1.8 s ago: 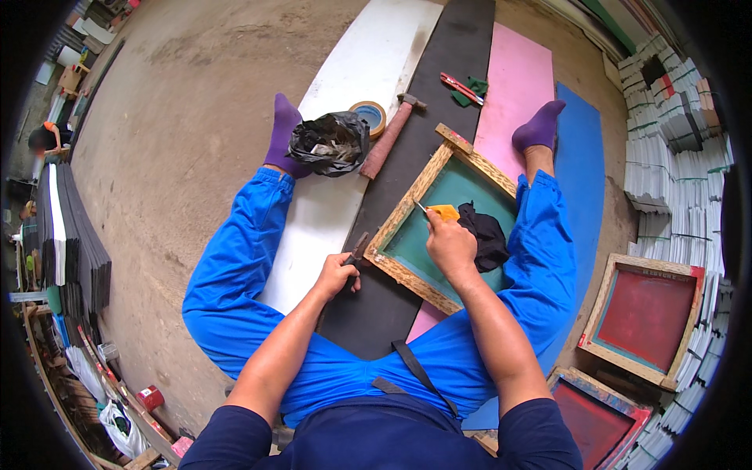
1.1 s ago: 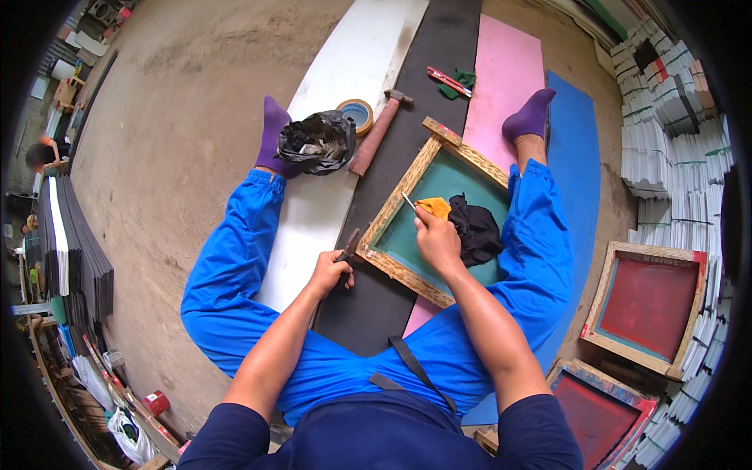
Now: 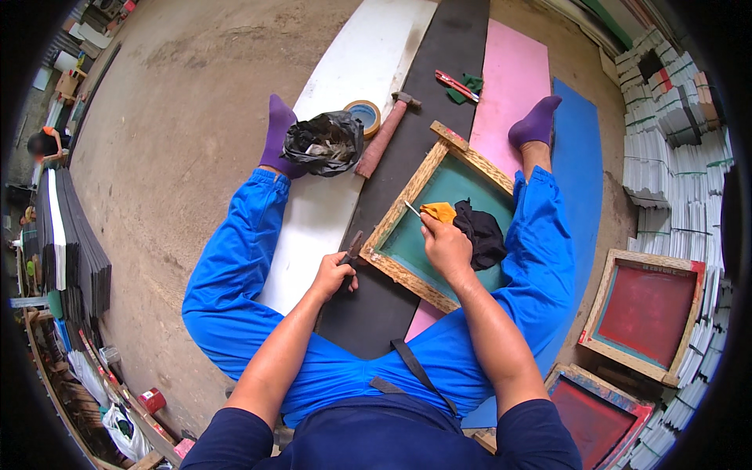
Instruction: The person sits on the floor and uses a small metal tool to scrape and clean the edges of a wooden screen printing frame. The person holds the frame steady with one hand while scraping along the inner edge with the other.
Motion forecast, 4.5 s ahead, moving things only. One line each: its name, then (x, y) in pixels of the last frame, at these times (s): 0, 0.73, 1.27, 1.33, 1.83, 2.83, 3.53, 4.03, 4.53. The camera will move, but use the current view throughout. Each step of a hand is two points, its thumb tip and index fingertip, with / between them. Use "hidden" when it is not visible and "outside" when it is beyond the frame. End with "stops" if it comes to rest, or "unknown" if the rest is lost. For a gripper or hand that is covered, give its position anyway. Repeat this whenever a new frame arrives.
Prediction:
small metal screwdriver: (421, 217) (417, 216) (418, 216) (420, 217) (422, 217) (419, 196) (432, 198) (425, 199) (426, 202)
dark metal pliers: (351, 253) (348, 254) (350, 252) (352, 252) (351, 251) (344, 245) (369, 223) (382, 210) (385, 209)
left hand: (352, 269)/(357, 266) (352, 269)/(356, 268) (351, 268)/(357, 265) (352, 268)/(357, 265) (351, 268)/(359, 262) (351, 263)/(349, 244) (365, 237)/(371, 224) (387, 215)/(385, 209) (389, 215)/(385, 209)
right hand: (426, 229)/(425, 216) (422, 231)/(420, 216) (420, 229)/(419, 217) (422, 226)/(420, 214) (422, 225)/(422, 215) (424, 206)/(419, 196) (439, 211)/(434, 198) (434, 215)/(430, 201) (433, 226)/(426, 203)

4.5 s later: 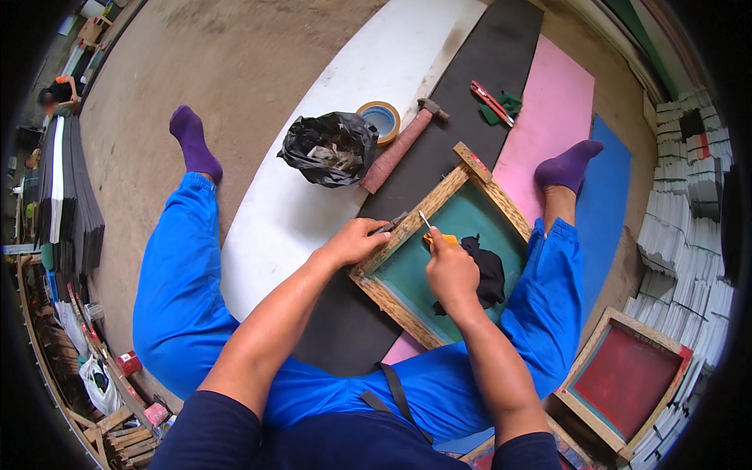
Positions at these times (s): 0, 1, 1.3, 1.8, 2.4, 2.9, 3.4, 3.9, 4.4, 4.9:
right hand: (433, 257)/(431, 229) (436, 233)/(431, 223) (438, 243)/(437, 226) (436, 245)/(435, 228) (433, 250)/(432, 229) (434, 243)/(433, 226) (437, 239)/(437, 223) (438, 246)/(437, 231) (435, 249)/(432, 230) (433, 241)/(431, 226)

